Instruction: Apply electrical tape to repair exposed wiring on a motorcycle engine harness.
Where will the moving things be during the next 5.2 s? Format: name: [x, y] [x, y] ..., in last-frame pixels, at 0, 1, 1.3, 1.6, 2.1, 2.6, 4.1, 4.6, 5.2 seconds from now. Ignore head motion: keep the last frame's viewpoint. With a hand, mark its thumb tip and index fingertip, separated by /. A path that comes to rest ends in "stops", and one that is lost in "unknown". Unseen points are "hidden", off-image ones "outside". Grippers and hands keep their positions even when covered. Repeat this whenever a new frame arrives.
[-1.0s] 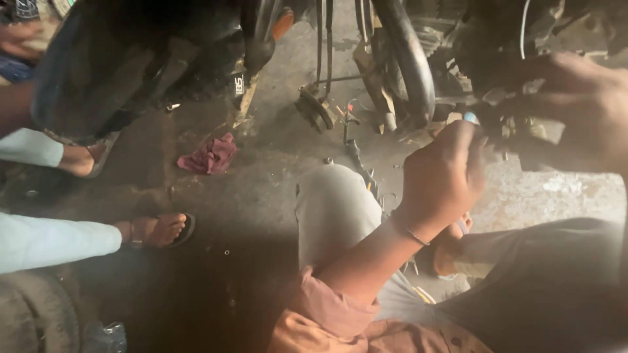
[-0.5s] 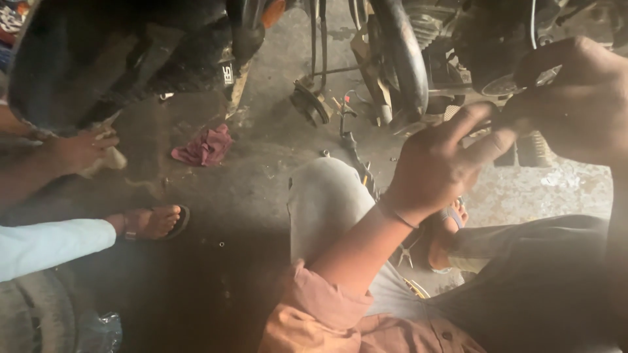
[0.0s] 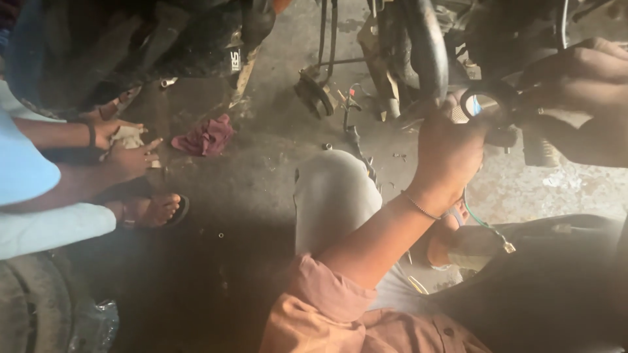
black electrical tape roll: [489, 103] [492, 102] [492, 102] [481, 111] [488, 108] hidden hidden [466, 246] [466, 246]
grey wiring harness cable: [563, 35] hidden hidden [538, 76] [540, 35] [547, 35] [571, 6] [521, 48] outside
green-handled pliers: hidden hidden hidden hidden hidden hidden [583, 91] [583, 91] [532, 177]
green wire with white connector: [484, 225] hidden hidden [453, 215] [444, 204] [451, 191] [587, 125] [551, 161] [527, 185]
left hand: [487, 117]/[482, 102] [525, 116]/[539, 90] [511, 114]/[514, 97] [492, 119]/[495, 106] [523, 112]/[522, 90] [527, 108]/[533, 98] [568, 73]/[578, 36] [558, 114]/[553, 107] [624, 93]/[573, 50]

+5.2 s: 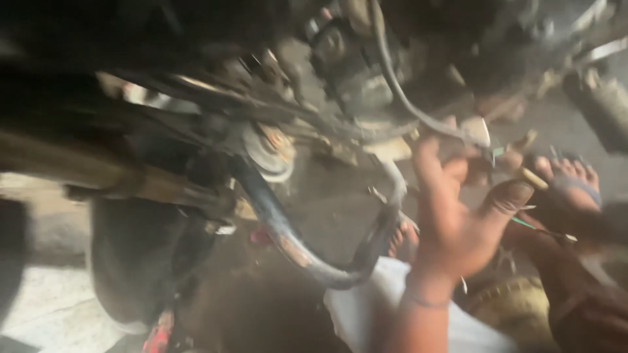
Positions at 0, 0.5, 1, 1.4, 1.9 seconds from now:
grey wiring harness cable: [407, 106] [391, 138] [343, 179] [351, 195] [325, 209]
green-handled pliers: [515, 254] [535, 276] [554, 296] [605, 346] [510, 338]
green wire with white connector: [538, 228] [491, 232] [471, 345] hidden hidden
left hand: [531, 197]/[465, 137] [481, 205]/[480, 184] [420, 209]/[417, 186] [434, 241]/[439, 217] [414, 270]/[418, 232]
right hand: [463, 270]/[451, 251] [515, 240]/[491, 228] unknown

